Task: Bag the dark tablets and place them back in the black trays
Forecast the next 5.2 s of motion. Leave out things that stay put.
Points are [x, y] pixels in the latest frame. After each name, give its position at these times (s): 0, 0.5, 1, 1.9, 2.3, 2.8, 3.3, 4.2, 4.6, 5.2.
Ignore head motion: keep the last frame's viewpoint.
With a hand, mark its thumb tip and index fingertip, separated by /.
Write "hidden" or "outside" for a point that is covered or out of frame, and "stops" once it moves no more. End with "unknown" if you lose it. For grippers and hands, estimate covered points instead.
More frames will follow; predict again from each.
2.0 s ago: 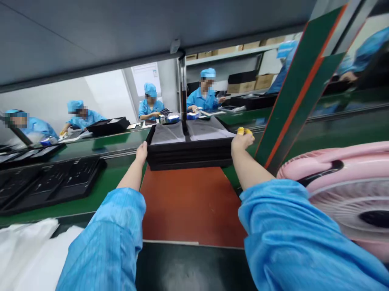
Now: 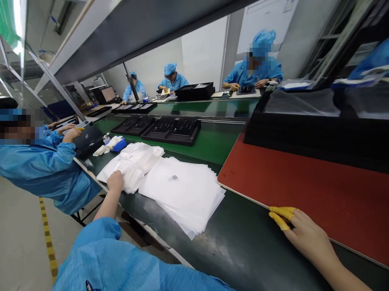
bunch of white translucent bags: [132, 163] [135, 163] [137, 163] [137, 170] [145, 184] [167, 175] [183, 197] [182, 188] [175, 182] [175, 182]
black two-slot tray: [173, 129] [173, 129] [173, 129] [173, 129] [173, 129] [173, 129] [173, 129] [173, 129] [173, 129] [203, 129]
right hand: [274, 218]/[271, 212] [259, 213]/[256, 209] unknown

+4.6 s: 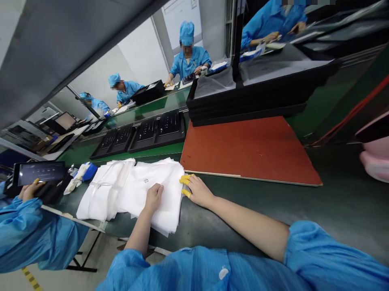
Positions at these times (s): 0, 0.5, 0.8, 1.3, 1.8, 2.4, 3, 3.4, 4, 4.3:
black two-slot tray: [157, 131] [158, 132] [157, 131] [164, 155] [228, 168] [242, 174] [250, 174] stops
dark tablet with printed screen film: [170, 124] [170, 124] [167, 125] [177, 148] [255, 150] [268, 151] [268, 152] [268, 152] [269, 153] [281, 142]
dark tablet with printed screen film: [146, 130] [146, 130] [147, 130] [156, 141] [194, 149] [201, 156] [203, 153] stops
left hand: [162, 186]/[162, 195] [187, 131]/[182, 130] [180, 132]/[178, 133] [178, 176]/[179, 177] [159, 177]/[160, 176] [166, 182]/[161, 174] [171, 189]/[165, 180] [167, 177]/[164, 177] [157, 174]/[160, 175] [164, 175]/[163, 176]
right hand: [183, 191]/[179, 183] [198, 154]/[196, 151] [198, 154]/[195, 151] [184, 158]/[184, 158] [312, 159]/[313, 154] [248, 212]/[240, 202] [252, 212]/[243, 207] [253, 215]/[247, 206] [239, 126]/[243, 123] [253, 105]/[264, 105]

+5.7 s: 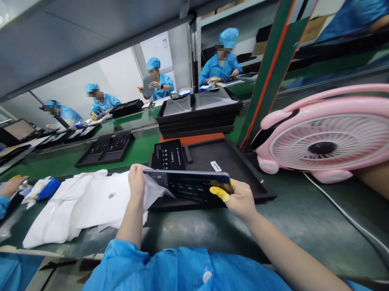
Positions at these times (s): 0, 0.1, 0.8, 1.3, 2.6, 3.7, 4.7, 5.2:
dark tablet with printed screen film: [188, 185] [191, 185] [172, 170] [205, 158] [222, 170] [225, 180] stops
dark tablet with printed screen film: [169, 155] [169, 155] [169, 155] [169, 155] [169, 155] [166, 158] [194, 143] [203, 152]
translucent plastic bag: [149, 190] [147, 179] [164, 169] [203, 159] [222, 169] [225, 180] stops
translucent plastic bag: hidden hidden hidden hidden hidden [119, 199] [123, 186] [150, 185]
left hand: [143, 165]/[145, 169] [156, 166]/[157, 170] [220, 163]/[220, 168] [196, 152]/[190, 146] [214, 165]/[207, 158] [132, 183]/[134, 185] [133, 175]/[135, 177] [171, 184]/[166, 182]
right hand: [209, 186]/[213, 188] [205, 187]/[207, 189] [204, 168]/[204, 174] [234, 147]/[229, 146] [188, 118]/[188, 115] [156, 137]/[162, 135] [205, 139]/[214, 135] [218, 152]/[225, 148]

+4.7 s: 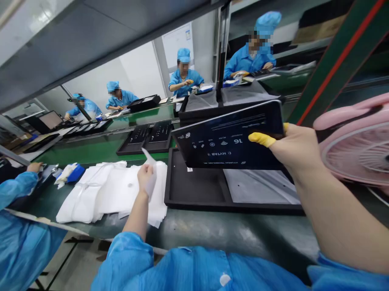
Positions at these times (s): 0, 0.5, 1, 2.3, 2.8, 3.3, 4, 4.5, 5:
black two-slot tray: [226, 182] [226, 182] [226, 182] [226, 182] [226, 182] [226, 182] [223, 173] [200, 127] [226, 92]
dark tablet with printed screen film: [261, 184] [261, 184] [261, 184] [261, 184] [261, 184] [261, 184] [261, 184] [234, 117] [251, 81]
dark tablet with printed screen film: [231, 139] [242, 150] [212, 172] [200, 159] [193, 159] [197, 166] [193, 170] [169, 131] [203, 93]
dark tablet with printed screen film: [160, 133] [160, 133] [160, 133] [160, 133] [160, 133] [160, 133] [160, 133] [164, 131] [168, 130]
dark tablet with printed screen film: [137, 135] [137, 135] [137, 135] [137, 135] [137, 135] [137, 135] [137, 135] [143, 131] [147, 129]
translucent plastic bag: [261, 184] [261, 184] [261, 184] [261, 184] [261, 184] [261, 184] [261, 184] [234, 117] [251, 81]
translucent plastic bag: [143, 178] [169, 180] [170, 181] [200, 159] [192, 157] [197, 164] [193, 170] [169, 131] [203, 93]
left hand: [153, 168]/[155, 170] [191, 181]/[186, 179] [167, 163]/[166, 168] [195, 149]/[190, 145] [176, 152]/[172, 150] [185, 155]/[181, 152] [173, 182]/[171, 181] [150, 143]/[146, 141] [169, 121]/[167, 122]
right hand: [244, 136]/[254, 133] [262, 151]/[269, 148] [233, 175]/[235, 175] [220, 145]/[218, 144] [232, 123]/[225, 120] [175, 128]/[177, 123] [234, 204]/[225, 209] [217, 146]/[222, 144] [229, 89]/[233, 89]

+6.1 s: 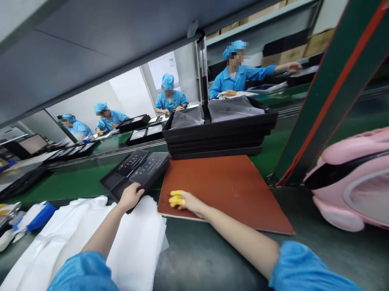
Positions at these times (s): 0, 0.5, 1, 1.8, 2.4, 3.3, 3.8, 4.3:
black two-slot tray: [136, 175] [174, 212] [207, 221] [218, 222] [229, 221] stops
dark tablet with printed screen film: [148, 169] [197, 194] [229, 198] [239, 198] [241, 193] [241, 190] [293, 181] [229, 251]
dark tablet with printed screen film: [132, 162] [151, 186] [168, 194] [171, 204] [186, 198] stops
translucent plastic bag: hidden hidden [109, 249] [123, 234] [143, 229] [149, 230] [157, 248] hidden
left hand: [142, 190]/[143, 190] [122, 226]/[127, 224] [139, 233]/[134, 231] [134, 222]/[135, 225] [172, 222]/[170, 224] [173, 219]/[172, 224] [171, 219]/[170, 232] unknown
right hand: [171, 201]/[173, 196] [221, 203]/[219, 204] [254, 203]/[256, 191] [244, 283]/[232, 269] [219, 176]/[217, 169] [215, 155]/[222, 153] [290, 176]/[310, 168] [270, 270]/[268, 257]

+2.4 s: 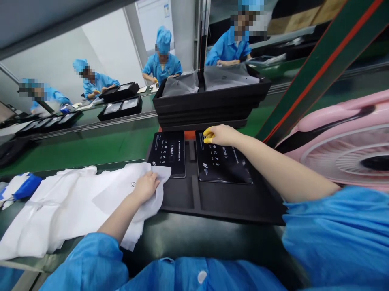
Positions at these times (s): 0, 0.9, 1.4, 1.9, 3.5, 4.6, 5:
dark tablet with printed screen film: [222, 158] [219, 156] [258, 133] [198, 184] [170, 171] [231, 161] [230, 168]
translucent plastic bag: [134, 190] [138, 191] [146, 200] hidden [167, 173] [234, 160] [230, 166]
right hand: [205, 144]/[204, 138] [204, 125]/[210, 123] [273, 132]/[290, 126] [236, 207]/[235, 200] [207, 178]/[203, 179] [234, 45]/[221, 46] [191, 116]/[195, 109]

